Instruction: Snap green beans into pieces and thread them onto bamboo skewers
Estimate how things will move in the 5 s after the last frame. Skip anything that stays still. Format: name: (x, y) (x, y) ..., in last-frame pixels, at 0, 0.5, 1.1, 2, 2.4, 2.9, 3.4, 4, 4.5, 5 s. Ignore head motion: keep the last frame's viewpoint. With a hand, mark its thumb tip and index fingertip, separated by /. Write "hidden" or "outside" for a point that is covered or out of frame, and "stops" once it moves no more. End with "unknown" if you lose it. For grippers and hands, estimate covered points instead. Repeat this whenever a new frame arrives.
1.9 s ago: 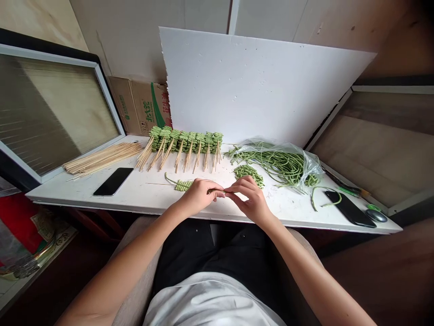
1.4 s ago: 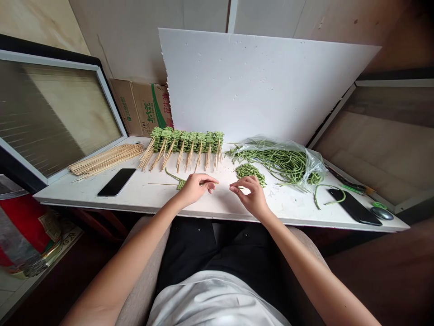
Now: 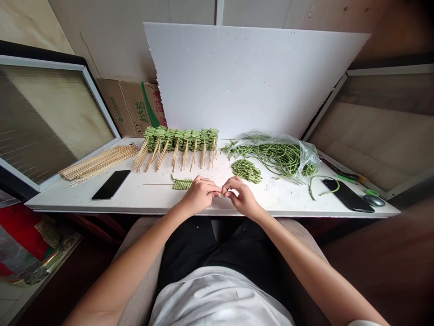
long green bean: (218, 192) (202, 187) (206, 185) (218, 191) (202, 183) (213, 183) (217, 183) (217, 191) (193, 178) (176, 191)
left hand: (217, 191)/(221, 198) (217, 187)/(219, 188) (215, 186)/(221, 180) (217, 190)/(220, 196) (212, 183)/(215, 185) (216, 188)/(221, 182) (215, 185)/(218, 185) (217, 190)/(222, 195) (211, 188)/(217, 196) (212, 179)/(221, 178)
right hand: (223, 189)/(223, 195) (234, 178)/(235, 182) (233, 179)/(229, 180) (224, 188)/(221, 193) (229, 182)/(229, 182) (223, 186)/(222, 179) (225, 183)/(224, 181) (224, 192)/(221, 193) (224, 193)/(221, 198) (233, 181)/(235, 182)

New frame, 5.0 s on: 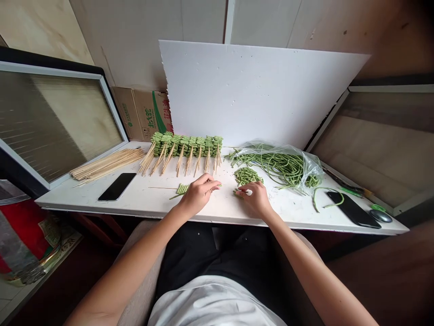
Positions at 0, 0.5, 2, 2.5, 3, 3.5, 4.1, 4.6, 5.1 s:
long green bean: (180, 195) (217, 192) (223, 197) (212, 192) (218, 193) (223, 194) (207, 190) (207, 190) (216, 192)
left hand: (215, 185)/(224, 185) (223, 194)/(227, 174) (216, 194)/(225, 199) (219, 192)/(224, 192) (223, 194)/(227, 186) (223, 192)/(226, 194) (214, 187)/(215, 193) (216, 191)/(219, 191) (220, 195)/(227, 184)
right hand: (236, 188)/(238, 189) (227, 193)/(226, 190) (237, 189)/(234, 192) (240, 184)/(238, 182) (227, 194)/(227, 191) (229, 193)/(227, 194) (236, 187)/(236, 191) (236, 187)/(238, 189) (225, 196)/(224, 193)

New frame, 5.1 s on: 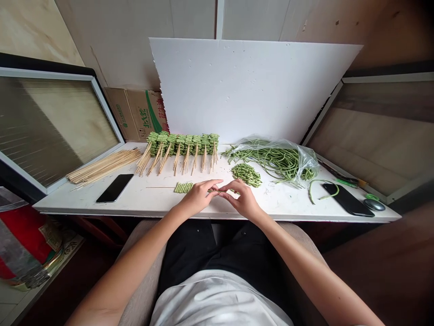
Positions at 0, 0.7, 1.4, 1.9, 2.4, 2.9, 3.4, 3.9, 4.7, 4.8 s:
long green bean: (213, 189) (221, 194) (190, 178) (200, 186) (216, 191) (219, 184) (223, 190) (223, 197) (214, 189) (214, 189)
left hand: (217, 192)/(223, 181) (217, 189)/(219, 195) (199, 175)/(202, 177) (210, 187)/(212, 187) (220, 197)/(224, 183) (223, 187)/(220, 187) (225, 194)/(227, 197) (223, 196)/(225, 200) (218, 183)/(218, 186) (218, 183)/(216, 186)
right hand: (221, 193)/(221, 190) (225, 191)/(223, 195) (237, 181)/(240, 181) (245, 175)/(239, 184) (223, 190)/(222, 191) (223, 190)/(224, 190) (229, 191)/(223, 190) (224, 196)/(226, 197) (251, 175)/(251, 173) (252, 174)/(250, 171)

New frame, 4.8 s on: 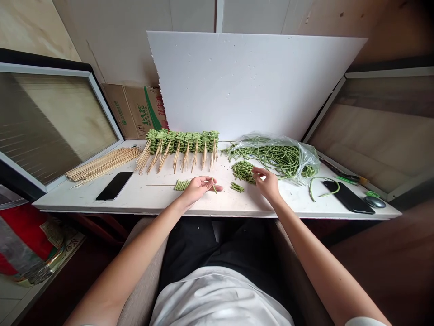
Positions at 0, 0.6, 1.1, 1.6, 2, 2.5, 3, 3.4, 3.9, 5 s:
bamboo skewer with green bean pieces: (180, 186) (180, 186) (181, 186) (205, 165) (216, 168) (218, 168) (218, 167) (218, 168) (218, 169) (219, 172)
long green bean: (214, 187) (223, 182) (230, 174) (244, 165) (248, 162) (248, 162) (247, 164) (246, 165) (246, 166) (244, 169)
left hand: (218, 180)/(216, 184) (210, 187)/(210, 183) (166, 187)/(164, 187) (177, 165)/(183, 166) (187, 166)/(191, 168) (189, 168)/(193, 169) (189, 169)/(193, 170) (189, 169)/(194, 170) (189, 169)/(195, 171) (185, 174)/(197, 174)
right hand: (252, 172)/(250, 169) (224, 187)/(225, 188) (233, 177)/(232, 178) (245, 169)/(242, 171) (250, 167)/(246, 167) (250, 167)/(247, 167) (249, 168)/(246, 168) (248, 168)/(246, 167) (248, 167)/(246, 169) (245, 171)/(245, 172)

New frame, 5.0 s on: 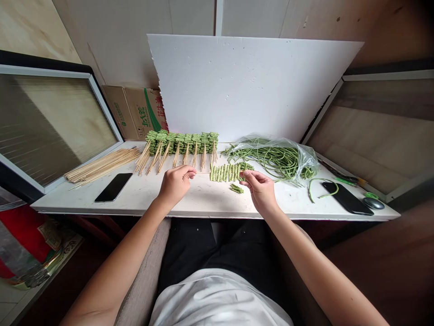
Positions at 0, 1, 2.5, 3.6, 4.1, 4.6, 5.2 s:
left hand: (184, 175)/(196, 175) (182, 174)/(195, 175) (180, 168)/(188, 170) (187, 170)/(193, 172) (189, 170)/(194, 173) stops

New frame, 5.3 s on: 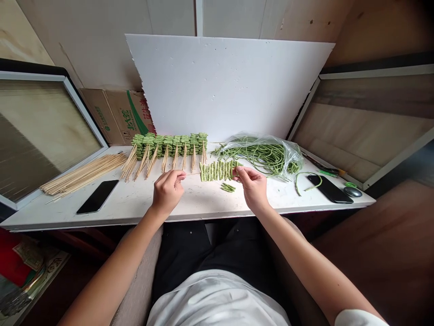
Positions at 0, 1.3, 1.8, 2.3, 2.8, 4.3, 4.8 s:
bamboo skewer with green bean pieces: (211, 172) (214, 170) (212, 173) (217, 172) (217, 174) (193, 141) (193, 142)
left hand: (177, 176)/(185, 177) (181, 178)/(189, 178) (182, 177)/(190, 178) (188, 184)/(189, 188) (186, 184)/(189, 189) (201, 153)/(196, 149) (194, 155)/(191, 150)
right hand: (237, 167)/(234, 170) (239, 167)/(236, 171) (233, 171)/(232, 171) (239, 166)/(238, 167) (240, 166)/(239, 165) (243, 168)/(247, 163) (243, 168)/(247, 163)

